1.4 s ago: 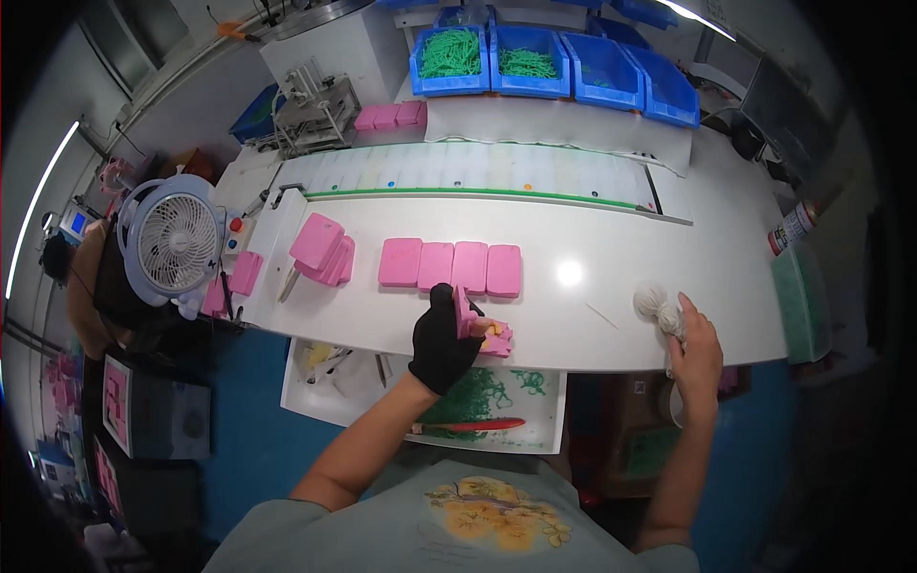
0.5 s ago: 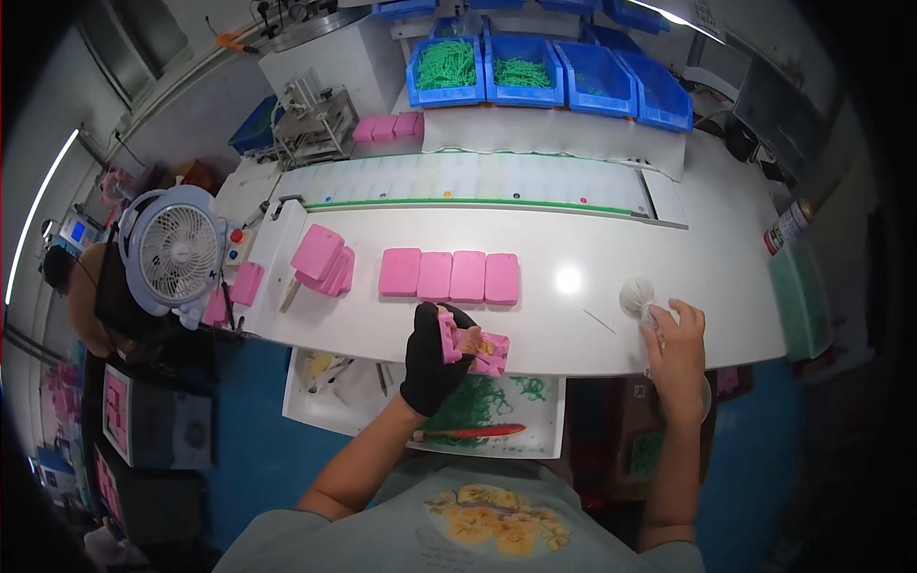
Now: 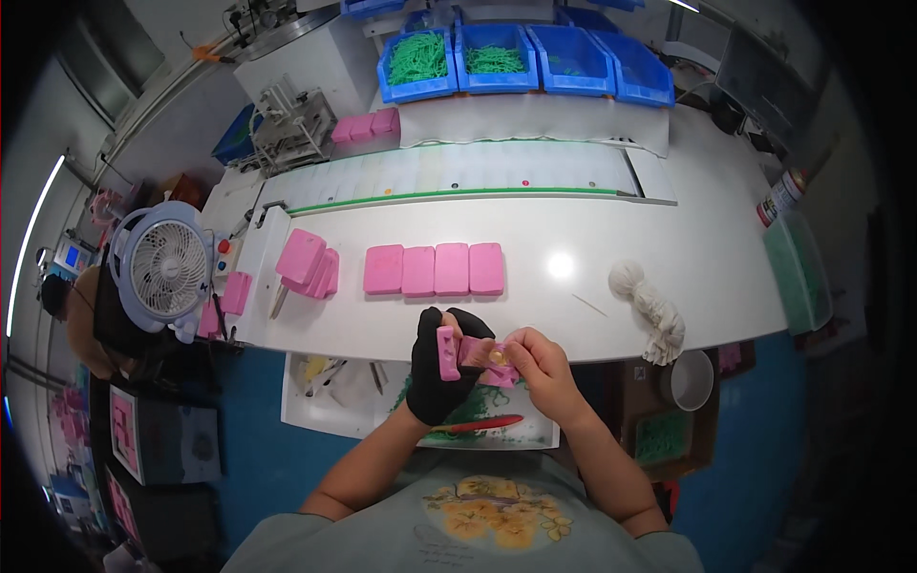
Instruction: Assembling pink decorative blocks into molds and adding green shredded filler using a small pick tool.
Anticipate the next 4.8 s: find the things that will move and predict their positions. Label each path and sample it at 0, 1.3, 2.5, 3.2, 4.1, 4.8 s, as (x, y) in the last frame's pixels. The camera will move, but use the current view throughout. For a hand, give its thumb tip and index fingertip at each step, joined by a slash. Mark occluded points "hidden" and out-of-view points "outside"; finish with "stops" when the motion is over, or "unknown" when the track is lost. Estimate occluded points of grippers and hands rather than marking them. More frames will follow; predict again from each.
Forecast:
pink silicone mold: (473, 358) (484, 349) (477, 358) (486, 362) (486, 360) (477, 193)
left hand: (490, 343)/(461, 336) (480, 353)/(465, 327) (488, 355)/(461, 341) (497, 382)/(480, 346) (473, 342)/(487, 338) (480, 229)/(484, 180)
right hand: (504, 350)/(503, 353) (501, 351)/(499, 335) (510, 352)/(508, 358) (505, 364)/(502, 347) (482, 373)/(497, 345) (563, 336)/(562, 325)

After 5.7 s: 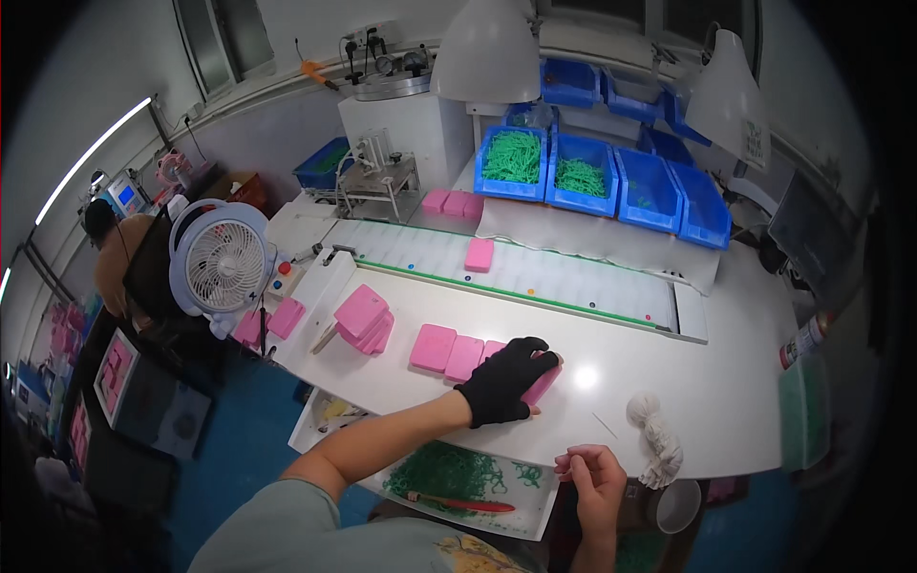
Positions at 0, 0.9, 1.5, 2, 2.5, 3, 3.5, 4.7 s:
pink silicone mold: (479, 255) (430, 238) (497, 252) (465, 255) (465, 255) (465, 255) (465, 255) hidden
pink silicone mold: (540, 382) (584, 452) (594, 455) (569, 435) (551, 439) (562, 439) (565, 447) (508, 463)
green looped wax piece: hidden hidden hidden hidden hidden hidden (564, 443) (519, 458)
left hand: (536, 412)/(553, 363) (435, 253)/(420, 229) (503, 265)/(484, 240) (529, 380)/(533, 357) (544, 461)/(542, 419) (547, 451)/(544, 419) (532, 452)/(540, 418) (508, 480)/(511, 442)
right hand: (578, 458)/(573, 453) (605, 451)/(581, 425) (632, 449)/(584, 432) (598, 432)/(570, 410) (559, 446)/(549, 427) (551, 445)/(552, 425) (570, 449)/(581, 425) (525, 468)/(521, 468)

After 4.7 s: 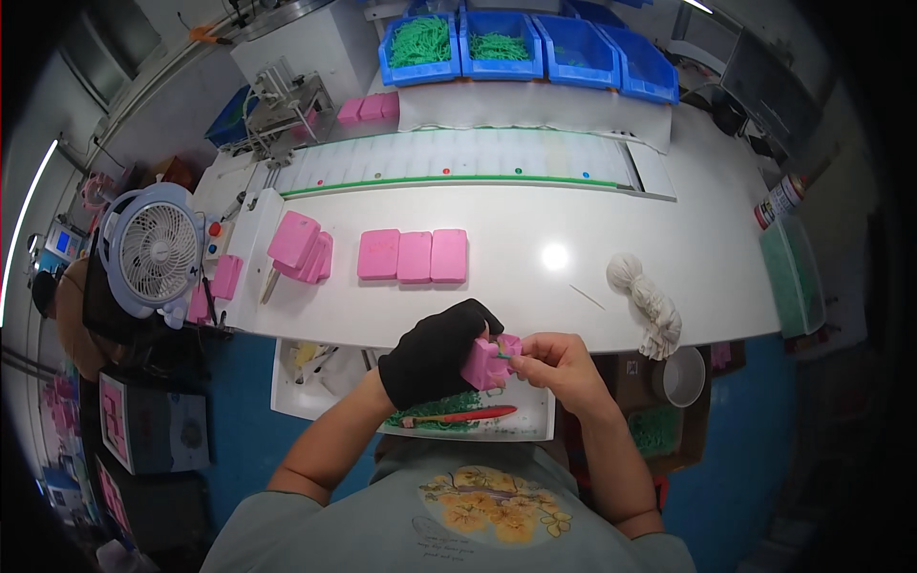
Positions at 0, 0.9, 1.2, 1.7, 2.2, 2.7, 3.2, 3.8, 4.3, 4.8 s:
pink silicone mold: (490, 361) (468, 364) (461, 355) (458, 345) (454, 329) (455, 312) (462, 324) (425, 301) (420, 333) (426, 338)
green looped wax piece: (503, 352) (475, 356) (485, 369) (479, 350) (479, 329) (480, 318) (490, 331) (512, 322) (495, 352) (498, 355)
left hand: (497, 381)/(488, 336) (478, 393)/(457, 341) (450, 338)/(477, 322) (439, 353)/(474, 328) (439, 342)/(469, 310) (438, 303)/(466, 296) (444, 312)/(472, 308) (402, 289)/(435, 289) (428, 322)/(472, 317) (454, 334)/(471, 325)
right hand: (513, 362)/(508, 363) (503, 350)/(502, 353) (506, 358)/(503, 361) (505, 354)/(502, 349) (504, 336)/(515, 327) (491, 338)/(501, 334) (501, 333)/(512, 343) (531, 323)/(527, 335) (513, 354)/(509, 359) (513, 355)/(508, 359)

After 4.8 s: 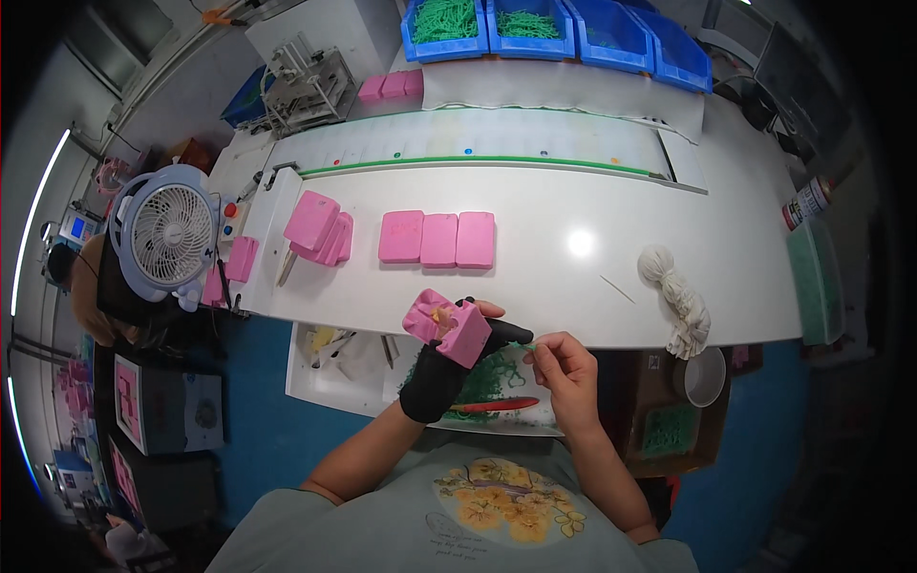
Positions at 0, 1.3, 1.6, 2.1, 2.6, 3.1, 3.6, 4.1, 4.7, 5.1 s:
pink silicone mold: (447, 327) (443, 328) (427, 328) (441, 338) (441, 337) (441, 330) (404, 306) (469, 316) (494, 307) (508, 312)
white cloth pouch: (679, 298) (679, 298) (679, 298) (679, 298) (679, 298) (679, 298) (679, 298) (679, 298) (535, 296) (670, 288)
green looped wax piece: (521, 347) (513, 352) (513, 357) (517, 356) (518, 355) (523, 352) (829, 253) hidden hidden hidden
left hand: (477, 324)/(495, 314) (468, 321)/(490, 311) (452, 315)/(474, 301) (439, 327)/(495, 318) (440, 327)/(491, 317) (440, 318)/(486, 309) (415, 292)/(414, 288) (464, 341)/(465, 301) (498, 331)/(473, 293) (506, 337)/(483, 296)
right hand: (538, 347)/(531, 351) (530, 358)/(535, 359) (537, 352)/(528, 368) (536, 349)/(527, 362) (535, 351)/(533, 362) (539, 353)/(544, 363) (832, 276)/(828, 276) (682, 293)/(695, 268) (555, 330)/(546, 302) (676, 299)/(680, 275)

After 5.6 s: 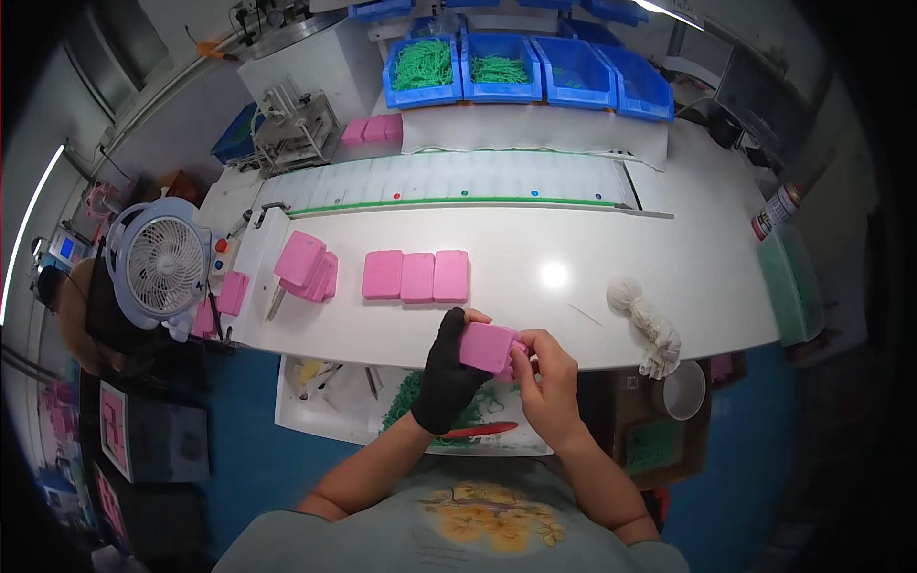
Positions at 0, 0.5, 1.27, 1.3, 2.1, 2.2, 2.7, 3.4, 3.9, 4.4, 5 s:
pink silicone mold: (489, 350) (481, 364) (492, 349) (492, 349) (489, 358) (493, 356) (525, 348) (300, 188) stops
pink silicone mold: (451, 275) (451, 275) (451, 275) (451, 275) (451, 275) (451, 275) (451, 275) (451, 275) (484, 341) (503, 349) (518, 341)
left hand: (499, 356)/(484, 326) (491, 360)/(467, 340) (486, 374)/(474, 336) (485, 374)/(472, 335) (476, 343)/(489, 342) (479, 344)/(490, 340) (505, 370)/(537, 311) (475, 204)/(458, 193) (487, 364)/(496, 317) (498, 379)/(505, 318) (510, 359)/(512, 340)
right hand: (513, 348)/(515, 344) (505, 354)/(496, 363) (500, 359)/(502, 335) (500, 360)/(502, 334) (496, 366)/(503, 344) (485, 370)/(497, 346) (525, 353)/(524, 334) (567, 364)/(561, 355) (541, 345)/(526, 344) (525, 345)/(504, 333) (523, 351)/(510, 340)

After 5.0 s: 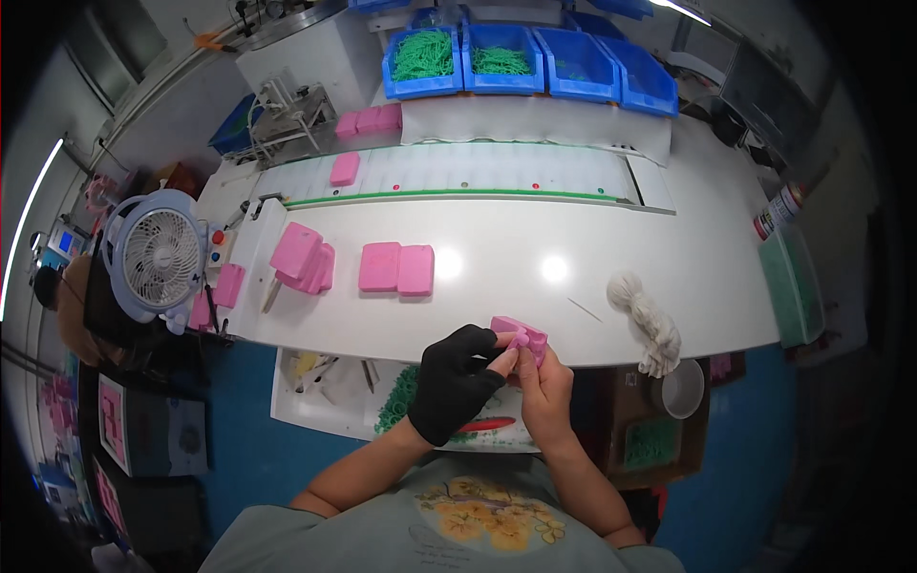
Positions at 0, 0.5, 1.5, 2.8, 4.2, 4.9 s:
pink silicone mold: (520, 340) (511, 362) (485, 384) (467, 370) (461, 337) (457, 335)
green looped wax piece: hidden (515, 354) (498, 376) (490, 377) (488, 345) (523, 333)
left hand: (512, 357)/(514, 338) (512, 392)/(504, 337) (483, 407)/(473, 365) (470, 371)/(478, 352) (442, 328)/(470, 325) (488, 348)/(442, 315)
right hand: (525, 350)/(512, 338) (540, 348)/(510, 345) (504, 380)/(503, 385) (514, 366)/(515, 365) (500, 344)/(512, 350) (547, 329)/(536, 349)

